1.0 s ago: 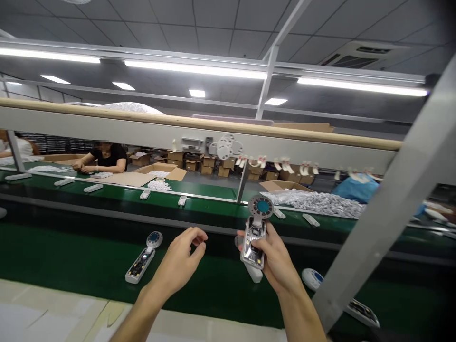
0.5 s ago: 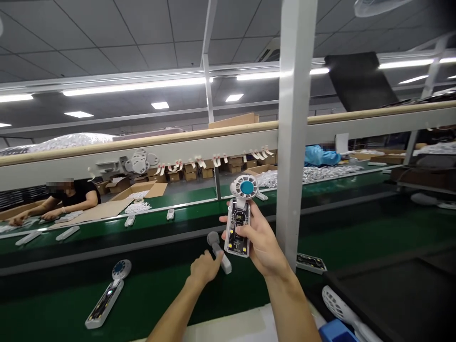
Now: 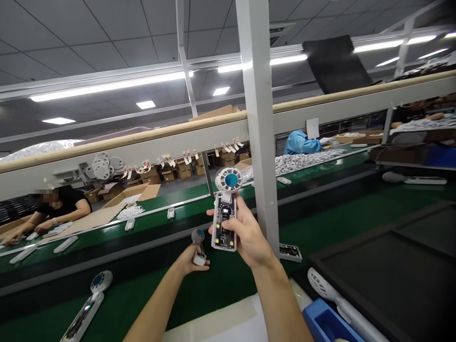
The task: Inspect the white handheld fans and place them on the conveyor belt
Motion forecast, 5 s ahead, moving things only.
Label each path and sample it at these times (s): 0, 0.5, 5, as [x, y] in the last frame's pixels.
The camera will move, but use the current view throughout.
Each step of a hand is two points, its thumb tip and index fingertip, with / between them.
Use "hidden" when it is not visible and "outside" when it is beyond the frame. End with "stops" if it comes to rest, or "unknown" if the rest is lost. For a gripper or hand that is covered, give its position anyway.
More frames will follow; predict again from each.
white handheld fan: [227, 213] [218, 215] [211, 218]
white handheld fan: [191, 246] [160, 243] hidden
white handheld fan: [288, 252] [288, 252] [150, 269]
right hand: [221, 221]/[222, 192] [212, 230]/[214, 194] [207, 225]/[211, 204]

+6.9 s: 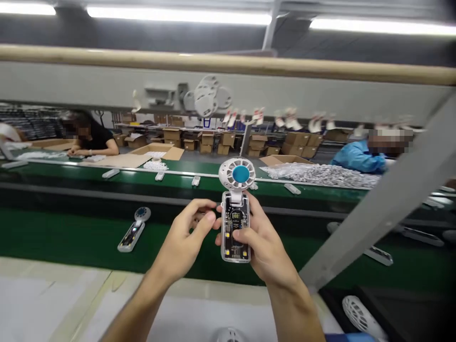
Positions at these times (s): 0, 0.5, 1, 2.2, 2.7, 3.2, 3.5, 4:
white handheld fan: [237, 213] [197, 221] [196, 218] [164, 209] [178, 225] [185, 233] [169, 226] [137, 238]
white handheld fan: [192, 239] [153, 235] [94, 230] stops
white handheld fan: [367, 249] [367, 249] [367, 249] [367, 249] [367, 249] [286, 235] [277, 236] [249, 228]
left hand: [213, 211]/[216, 207] [208, 207]/[211, 206] [208, 206]/[211, 205] [202, 207]/[192, 204] unknown
right hand: [231, 230]/[233, 190] [207, 241]/[210, 197] [207, 237]/[209, 197] [212, 227]/[216, 197] [245, 218]/[245, 205] [270, 235]/[280, 227] [272, 237]/[283, 229] [250, 222]/[251, 227]

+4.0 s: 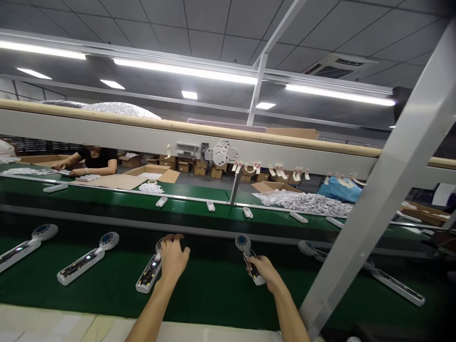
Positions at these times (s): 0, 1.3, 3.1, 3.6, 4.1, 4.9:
white handheld fan: [152, 269] [45, 251] stops
white handheld fan: [249, 259] [258, 240] [273, 257] [275, 264] [198, 286] [171, 268]
white handheld fan: [317, 253] [317, 253] [317, 253] [317, 253] [317, 253] [229, 246]
left hand: [184, 248]/[182, 238] [202, 253]/[204, 244] [202, 255]/[203, 247] [201, 250]/[204, 243] [203, 242]/[205, 239] [200, 265]/[199, 260]
right hand: [248, 252]/[248, 258] [248, 249]/[247, 218] [262, 250]/[267, 243] [249, 259]/[251, 243] [200, 263]/[204, 253] [234, 255]/[241, 246]

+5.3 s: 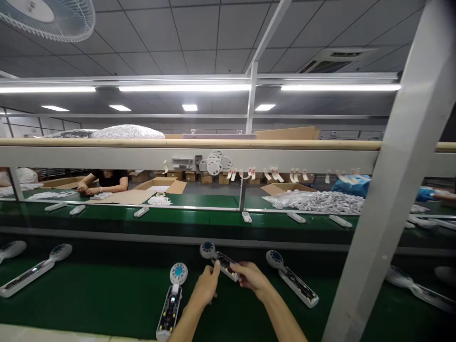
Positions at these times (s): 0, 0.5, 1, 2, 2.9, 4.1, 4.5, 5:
white handheld fan: [221, 261] [181, 240] [188, 246] [193, 249] [197, 250] hidden [198, 275] [181, 268]
white handheld fan: [292, 278] [267, 267] [258, 264] [226, 255] [231, 250] [250, 247] [255, 243] [253, 252]
left hand: [220, 260]/[219, 272] [197, 235]/[189, 226] [208, 256]/[197, 225] [212, 266]/[202, 227] [215, 261]/[206, 232] unknown
right hand: [228, 263]/[230, 270] [262, 265]/[269, 256] unknown

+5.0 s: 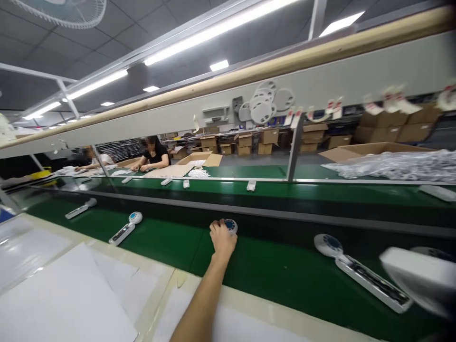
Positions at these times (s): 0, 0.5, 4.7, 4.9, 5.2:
white handheld fan: [225, 233] [215, 241] hidden hidden hidden
white handheld fan: [327, 229] [327, 241] hidden hidden hidden
white handheld fan: [360, 273] [360, 273] [208, 220] [214, 218] [233, 219]
white handheld fan: outside outside hidden [258, 244] [284, 226]
left hand: [233, 236]/[225, 221] [239, 232]/[238, 223] [215, 230]/[208, 210] [218, 232]/[214, 205] [235, 239]/[224, 202]

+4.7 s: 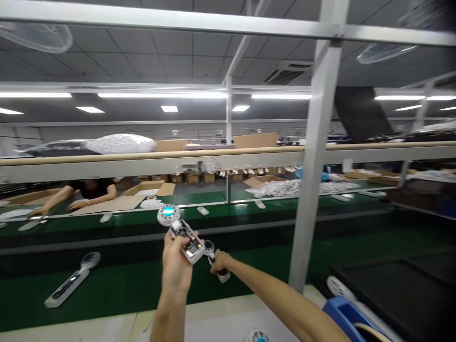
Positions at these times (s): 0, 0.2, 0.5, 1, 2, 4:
white handheld fan: [181, 234] [184, 231] [196, 230] [206, 232] [215, 236] [168, 250]
white handheld fan: hidden [213, 250] [226, 228] [238, 223] [248, 217] [247, 230]
left hand: [190, 236]/[181, 225] [193, 235]/[186, 221] [203, 237]/[192, 217] [215, 242]/[204, 220] [227, 246]/[214, 222] [188, 230]/[177, 236]

